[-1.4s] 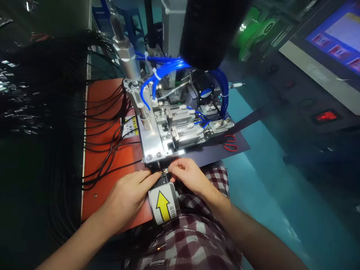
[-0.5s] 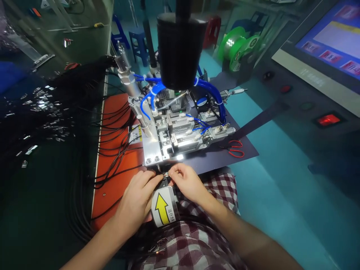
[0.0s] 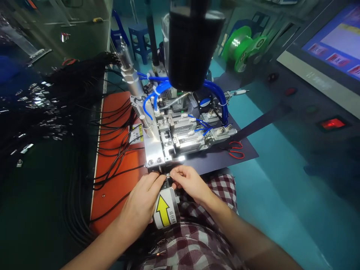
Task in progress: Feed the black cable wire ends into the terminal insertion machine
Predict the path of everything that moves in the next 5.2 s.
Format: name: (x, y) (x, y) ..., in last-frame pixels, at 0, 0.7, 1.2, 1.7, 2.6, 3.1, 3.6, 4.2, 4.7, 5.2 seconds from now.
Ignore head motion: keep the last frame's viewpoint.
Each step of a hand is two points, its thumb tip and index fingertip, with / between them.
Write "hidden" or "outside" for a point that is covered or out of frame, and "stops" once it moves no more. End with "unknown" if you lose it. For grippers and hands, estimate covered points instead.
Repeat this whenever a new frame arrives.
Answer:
black cable with colored wire ends: (166, 176) (166, 176) (139, 186) (140, 185) (140, 185) (140, 185) (139, 185) (123, 174) stops
black cable with colored wire ends: hidden hidden hidden hidden hidden hidden hidden hidden (128, 224) (167, 204)
left hand: (159, 187)/(167, 177) (154, 190)/(164, 178) (135, 216)/(130, 192) (134, 208)/(132, 186) (133, 208)/(131, 186) (134, 208)/(131, 186) (134, 210)/(131, 187) (125, 226)/(137, 214) (99, 244)/(113, 244) (166, 211)/(174, 192)
right hand: (170, 171)/(170, 177) (170, 172)/(171, 177) (170, 173)/(171, 178) (171, 170)/(171, 177) (170, 177)/(172, 182) (172, 172)/(171, 178) (185, 176)/(183, 181) (196, 187)/(196, 189) (191, 197)/(190, 193) (174, 200)/(173, 195)

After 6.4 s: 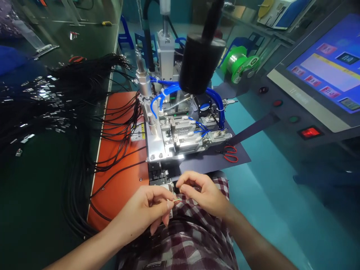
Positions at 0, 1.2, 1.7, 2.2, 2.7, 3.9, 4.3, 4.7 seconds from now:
black cable with colored wire ends: (170, 201) (172, 206) (167, 209) (171, 204) (175, 214) (169, 208) (171, 211) (168, 216)
left hand: (177, 202)/(178, 208) (175, 206)/(177, 210) (176, 210)/(174, 221) (172, 203)/(172, 209) (166, 219)/(177, 222) (170, 205)/(172, 214) (171, 209)/(175, 216) (169, 214)/(168, 223)
right hand: (180, 187)/(178, 191) (180, 189)/(173, 193) (173, 215)/(168, 212) (183, 204)/(180, 204) (181, 211)/(184, 216) (183, 181)/(185, 190) (178, 197)/(171, 201) (177, 203)/(164, 215)

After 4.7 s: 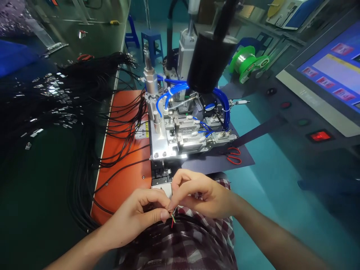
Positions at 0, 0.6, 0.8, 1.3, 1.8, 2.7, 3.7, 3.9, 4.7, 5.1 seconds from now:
black cable with colored wire ends: (170, 214) (169, 200) (170, 197) (172, 189) (165, 184) stops
left hand: (172, 212)/(170, 221) (168, 198)/(168, 204) (169, 198)/(170, 202) (174, 189)/(172, 194) (168, 179)/(166, 185) (170, 182)/(165, 192) (167, 181)/(166, 190) (167, 182)/(166, 190) stops
right hand: (181, 202)/(167, 212) (174, 196)/(176, 200) (180, 191)/(180, 198) (180, 184)/(177, 189) (165, 187)/(168, 193) (169, 184)/(171, 189) (168, 182)/(171, 187) (169, 184)/(171, 190) (168, 184)/(170, 188) (169, 185)/(172, 190)

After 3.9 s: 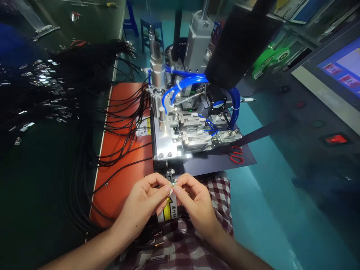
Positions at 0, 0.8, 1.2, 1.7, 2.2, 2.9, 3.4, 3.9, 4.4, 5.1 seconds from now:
black cable with colored wire ends: (171, 187) (171, 187) (171, 188) (171, 187) (170, 182) (171, 171) stops
left hand: (173, 184)/(171, 192) (172, 185)/(169, 193) (172, 186)/(170, 194) (173, 185)/(170, 193) (169, 186)/(173, 181) (159, 178)/(171, 172) stops
right hand: (174, 186)/(176, 192) (173, 187)/(175, 190) (174, 188)/(177, 193) (175, 186)/(175, 191) (175, 179)/(178, 186) (176, 169)/(178, 175) (176, 169)/(178, 174) (178, 169)/(178, 173) (176, 169)/(178, 174) (180, 167)/(179, 171)

